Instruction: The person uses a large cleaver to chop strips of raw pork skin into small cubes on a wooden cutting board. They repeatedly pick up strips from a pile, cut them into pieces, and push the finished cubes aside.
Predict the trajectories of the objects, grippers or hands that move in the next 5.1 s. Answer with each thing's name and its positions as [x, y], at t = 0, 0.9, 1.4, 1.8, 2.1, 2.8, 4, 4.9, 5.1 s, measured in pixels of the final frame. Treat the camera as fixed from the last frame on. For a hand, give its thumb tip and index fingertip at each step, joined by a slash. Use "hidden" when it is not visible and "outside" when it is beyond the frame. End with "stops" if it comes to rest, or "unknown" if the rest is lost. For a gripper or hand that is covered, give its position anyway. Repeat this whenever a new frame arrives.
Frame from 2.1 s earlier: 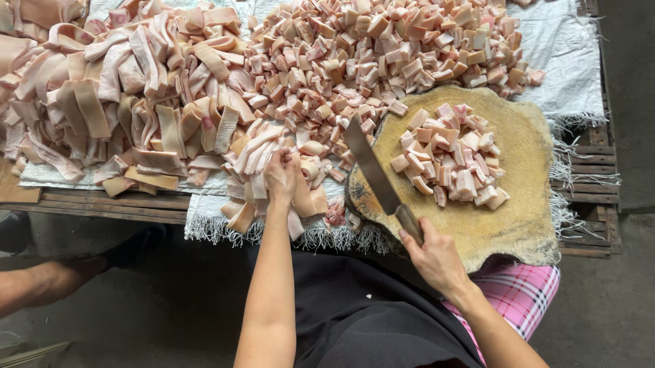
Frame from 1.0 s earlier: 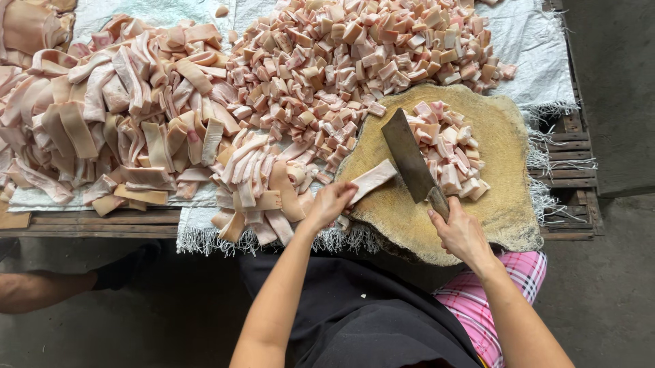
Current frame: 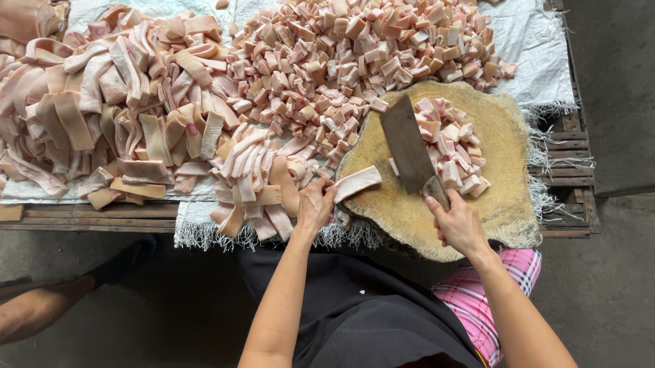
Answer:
large steel cleaver: [410, 150] [416, 114] [399, 139] [376, 169] [392, 121] [358, 144] [417, 92] [446, 134] [442, 131]
small heap of pork skin cubes: [449, 147] [449, 147] [449, 147] [449, 147] [449, 147] [449, 147] [385, 54] [356, 36] [343, 19]
pale pork skin strip: [356, 183] [375, 178] [371, 179] [364, 183] [364, 182] [359, 186] hidden hidden hidden
left hand: [334, 188]/[335, 187] [356, 181]/[356, 177] [354, 181]/[353, 178] [353, 181]/[353, 179] [344, 178]/[344, 173] [358, 185]/[353, 180] [405, 137]/[389, 103] [385, 114]/[392, 91] [367, 70]/[368, 44]
right hand: [427, 198]/[434, 202] [429, 194]/[439, 197] [423, 205]/[432, 198] [401, 215]/[413, 213] [409, 207]/[418, 202] [381, 189]/[393, 190] [408, 144]/[420, 144] [449, 190]/[460, 188] [450, 185]/[462, 183]

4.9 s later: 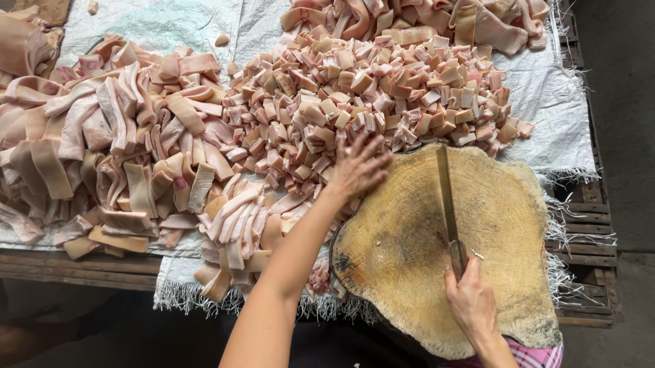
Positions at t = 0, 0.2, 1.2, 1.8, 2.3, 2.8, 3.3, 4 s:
large steel cleaver: [448, 204] [444, 201] [455, 237] [450, 234] [452, 241] [411, 207] [405, 212] [400, 194]
small heap of pork skin cubes: [356, 125] [342, 100] hidden hidden hidden hidden hidden hidden
pale pork skin strip: hidden hidden hidden hidden [365, 235] [364, 260] stops
left hand: [384, 176]/[392, 152] [366, 129]/[369, 102] [251, 216]/[224, 200] [258, 225]/[237, 219] [339, 235]/[344, 234] [338, 257]/[333, 249] [340, 257]/[335, 253] [348, 252]/[345, 249]
right hand: [451, 268]/[463, 264] [452, 262]/[464, 259] [464, 300]/[478, 297] [457, 297]/[475, 292] [460, 302]/[474, 297] [430, 301]/[441, 282] [423, 284]/[432, 277] [412, 290]/[422, 279]

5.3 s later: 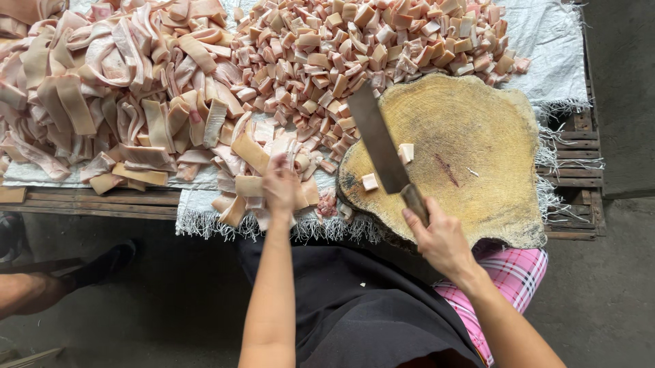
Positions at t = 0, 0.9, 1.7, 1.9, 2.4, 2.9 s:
large steel cleaver: [382, 146] [446, 160] [415, 105] [430, 87] [395, 151] [420, 108]
pink pork skin strip: hidden [289, 137] [362, 174] [363, 176] [361, 178] [366, 177]
left hand: [287, 162]/[285, 156] [298, 139]/[292, 140] [337, 181]/[333, 175] [340, 183]/[335, 178] [338, 186]/[334, 180] [343, 187]/[338, 182]
right hand: [406, 213]/[415, 205] [457, 209]/[473, 210] [434, 192]/[443, 182] [441, 193]/[454, 181] [415, 202]/[425, 203] [423, 191]/[432, 189]

